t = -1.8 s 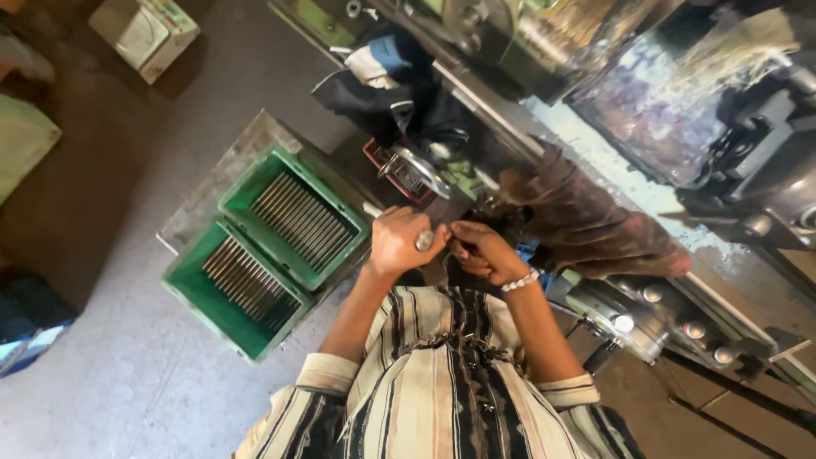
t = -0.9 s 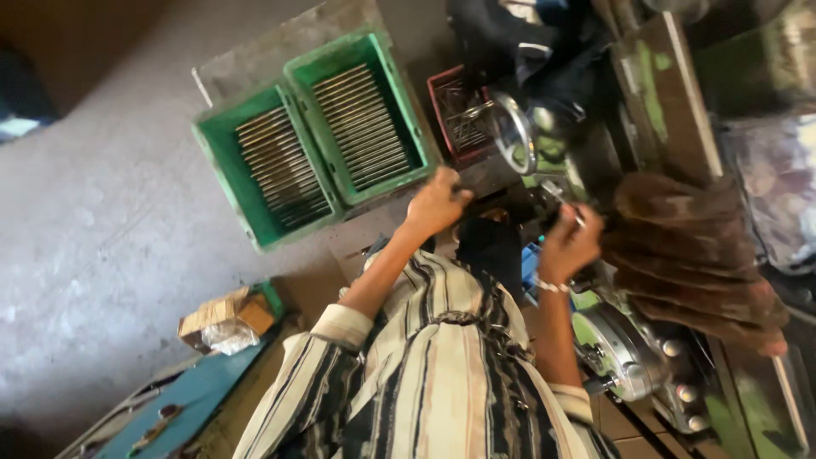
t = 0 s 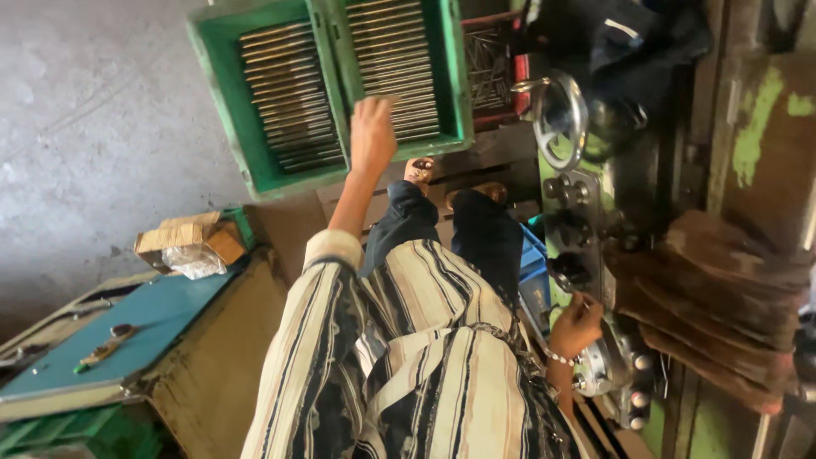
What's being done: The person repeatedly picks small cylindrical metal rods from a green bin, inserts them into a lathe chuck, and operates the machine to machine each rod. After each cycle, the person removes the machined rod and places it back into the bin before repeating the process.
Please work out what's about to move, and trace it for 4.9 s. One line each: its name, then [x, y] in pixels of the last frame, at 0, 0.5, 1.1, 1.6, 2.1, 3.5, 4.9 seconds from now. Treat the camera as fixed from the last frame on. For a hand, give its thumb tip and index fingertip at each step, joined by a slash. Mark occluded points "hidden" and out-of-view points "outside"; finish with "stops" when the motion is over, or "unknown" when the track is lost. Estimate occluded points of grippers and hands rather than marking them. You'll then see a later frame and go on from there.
small cylindrical metal rod: hidden hidden [308, 137] [466, 161] hidden hidden hidden
metal drive dog clamp with screw: [569, 288] [565, 289] [547, 275] [568, 239] [587, 254] [562, 346] hidden
left hand: [377, 121]/[388, 97] [326, 136]/[335, 129] [318, 122]/[314, 111] [473, 167]/[480, 164] [572, 237]/[560, 253] [543, 384]/[589, 370] unknown
right hand: [577, 293]/[579, 296] [574, 294]/[578, 294] [557, 282]/[560, 284] [561, 233]/[565, 232] [589, 275]/[602, 277] [539, 337]/[531, 351] unknown

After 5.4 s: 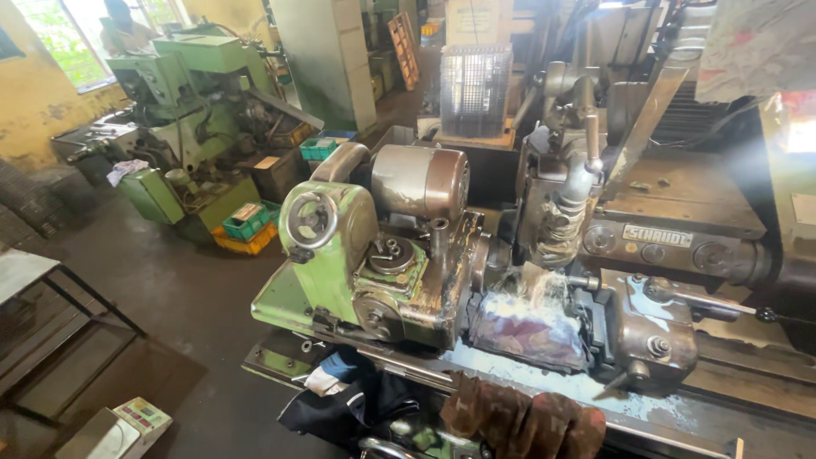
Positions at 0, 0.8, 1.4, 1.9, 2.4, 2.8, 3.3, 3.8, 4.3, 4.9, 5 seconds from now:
small cylindrical metal rod: hidden [541, 275] [541, 275] [541, 275] [541, 275] [550, 301] [552, 297] [550, 299] [548, 291] stops
small cylindrical metal rod: hidden hidden [536, 388] [567, 327] [559, 296] [548, 296] [548, 287] [547, 290] [544, 281] stops
metal drive dog clamp with screw: hidden [479, 434] [554, 334] [558, 289] [538, 282] [524, 276] [525, 280] [523, 282] [519, 277] stops
metal drive dog clamp with screw: hidden hidden [516, 273] [516, 273] [516, 273] [517, 283] [518, 297] [514, 301] [512, 293] stops
steel tailstock lever with black knob: [714, 302] [714, 302] [714, 302] [714, 302] [722, 303] [723, 319] [722, 312] [720, 311] [723, 309] [722, 315] [720, 318]

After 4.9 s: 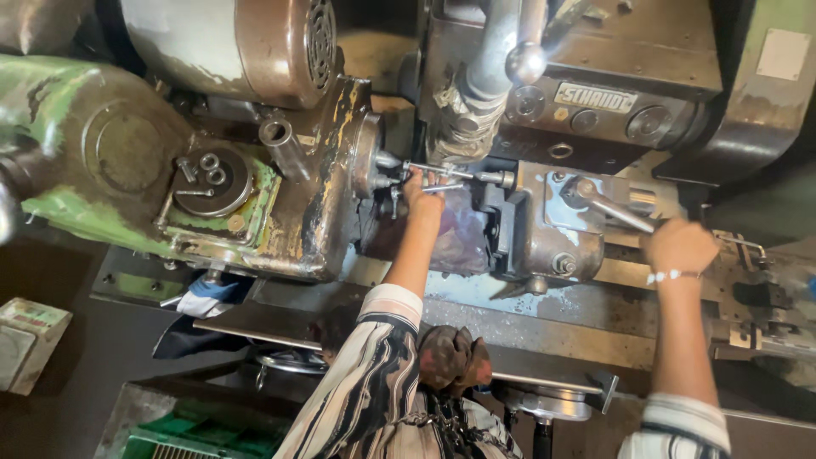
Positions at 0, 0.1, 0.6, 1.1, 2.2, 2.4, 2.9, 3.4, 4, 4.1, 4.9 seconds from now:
small cylindrical metal rod: [441, 187] [440, 188] [440, 187] [440, 188] [409, 214] [276, 244] outside outside outside outside outside
metal drive dog clamp with screw: [395, 196] [394, 195] [395, 197] [395, 196] [381, 171] [277, 236] outside outside outside outside outside
left hand: [411, 160]/[415, 160] [411, 160]/[415, 159] [410, 158]/[417, 160] [408, 154]/[416, 159] [400, 168]/[405, 167] [301, 248]/[299, 251] [227, 449]/outside [266, 441]/[263, 455] outside outside outside
right hand: [651, 233]/[670, 234] [647, 241]/[664, 243] [649, 238]/[662, 241] [651, 234]/[660, 243] [536, 363]/[542, 351] [521, 347]/[526, 336] [376, 413]/[374, 416] [299, 432]/[288, 447] outside outside outside

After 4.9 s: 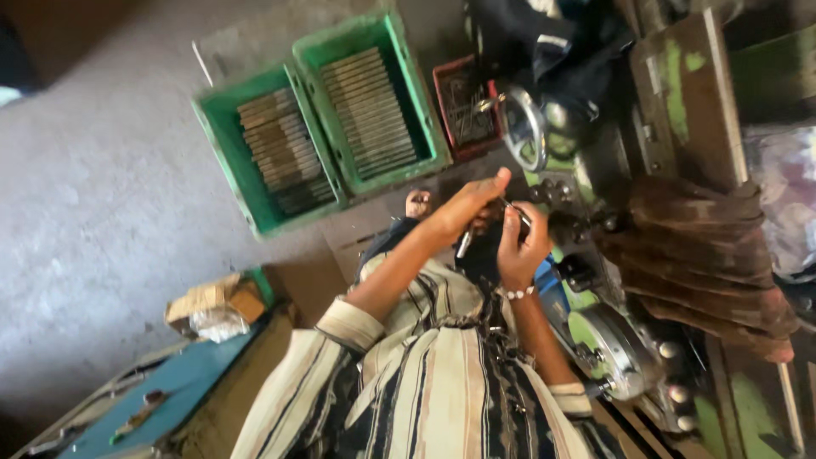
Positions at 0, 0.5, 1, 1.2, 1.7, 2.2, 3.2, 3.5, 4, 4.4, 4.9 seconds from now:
small cylindrical metal rod: [467, 238] [388, 140] hidden hidden hidden hidden hidden hidden hidden hidden hidden
small cylindrical metal rod: hidden hidden hidden hidden hidden [363, 173] [336, 223] [355, 202] hidden hidden hidden
metal drive dog clamp with screw: [507, 205] [552, 257] [533, 255] [526, 251] [536, 262] [466, 206] [340, 202] [357, 183] [422, 167] [464, 180] [520, 196]
left hand: [503, 177]/[500, 205] [410, 150]/[414, 121] [341, 150]/[346, 128] [303, 166]/[306, 144] [313, 163]/[316, 155] [366, 171]/[361, 169] [343, 222]/[336, 188] [366, 204]/[358, 175] [415, 205]/[405, 175] [501, 234]/[525, 213] [543, 216]/[538, 197]
right hand: [513, 211]/[517, 210] [548, 255]/[552, 253] [540, 261]/[543, 259] [545, 259]/[546, 257] [537, 263]/[540, 261] [482, 207]/[485, 203] [364, 195]/[372, 186] [383, 180]/[390, 169] [425, 151]/[427, 162] [503, 178]/[502, 179] [558, 231]/[562, 224]

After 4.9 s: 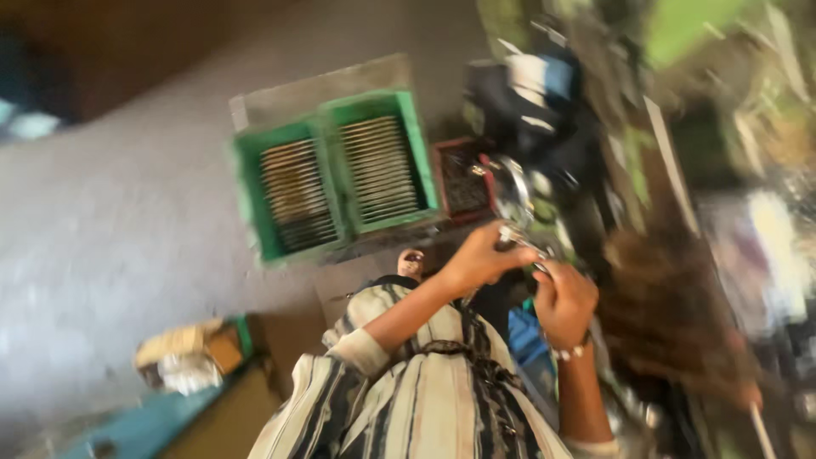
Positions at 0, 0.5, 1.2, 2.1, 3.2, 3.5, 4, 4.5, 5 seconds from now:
small cylindrical metal rod: hidden hidden outside outside [807, 257] [809, 250] outside outside outside
small cylindrical metal rod: hidden [564, 311] outside outside outside outside outside outside outside
metal drive dog clamp with screw: hidden hidden hidden outside [805, 214] [783, 217] [794, 218] [792, 206] [794, 206]
metal drive dog clamp with screw: [510, 236] [606, 286] outside hidden outside outside outside outside outside
left hand: [531, 253]/[526, 240] [618, 312]/[595, 310] outside/[798, 356] outside outside outside outside outside outside
right hand: [544, 270]/[547, 263] [615, 332]/[637, 331] outside outside outside outside outside outside outside

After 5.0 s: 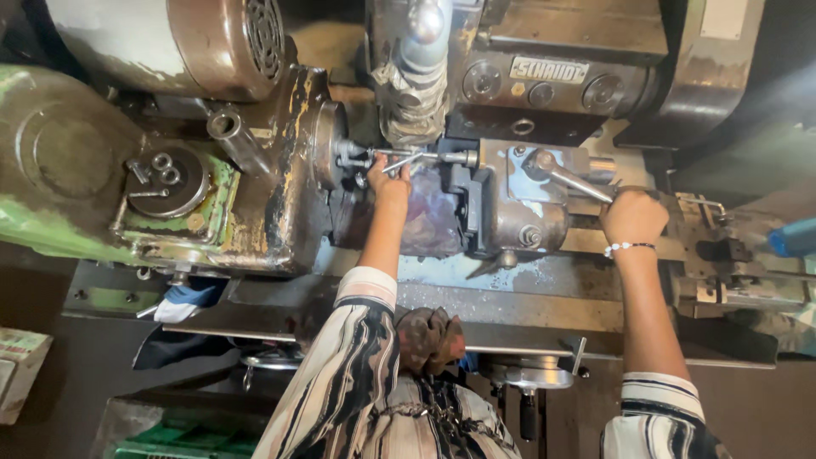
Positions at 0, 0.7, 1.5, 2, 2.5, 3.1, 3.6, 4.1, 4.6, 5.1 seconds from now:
small cylindrical metal rod: [402, 162] [397, 195] [243, 420] hidden hidden hidden outside outside hidden hidden
metal drive dog clamp with screw: [361, 180] [358, 178] [236, 422] hidden hidden [268, 452] [408, 424] outside hidden hidden
left hand: [375, 145]/[380, 145] [377, 159]/[373, 157] [258, 402]/[243, 406] [281, 387]/[269, 383] [275, 404]/[268, 405] [262, 449]/[276, 451] outside outside outside outside
right hand: [611, 198]/[628, 196] [576, 369]/[567, 364] [353, 378]/[349, 375] [285, 388]/[284, 387] [258, 408]/[260, 406] [276, 440]/[275, 444] [408, 406]/[414, 402] [337, 444]/[336, 439] outside outside

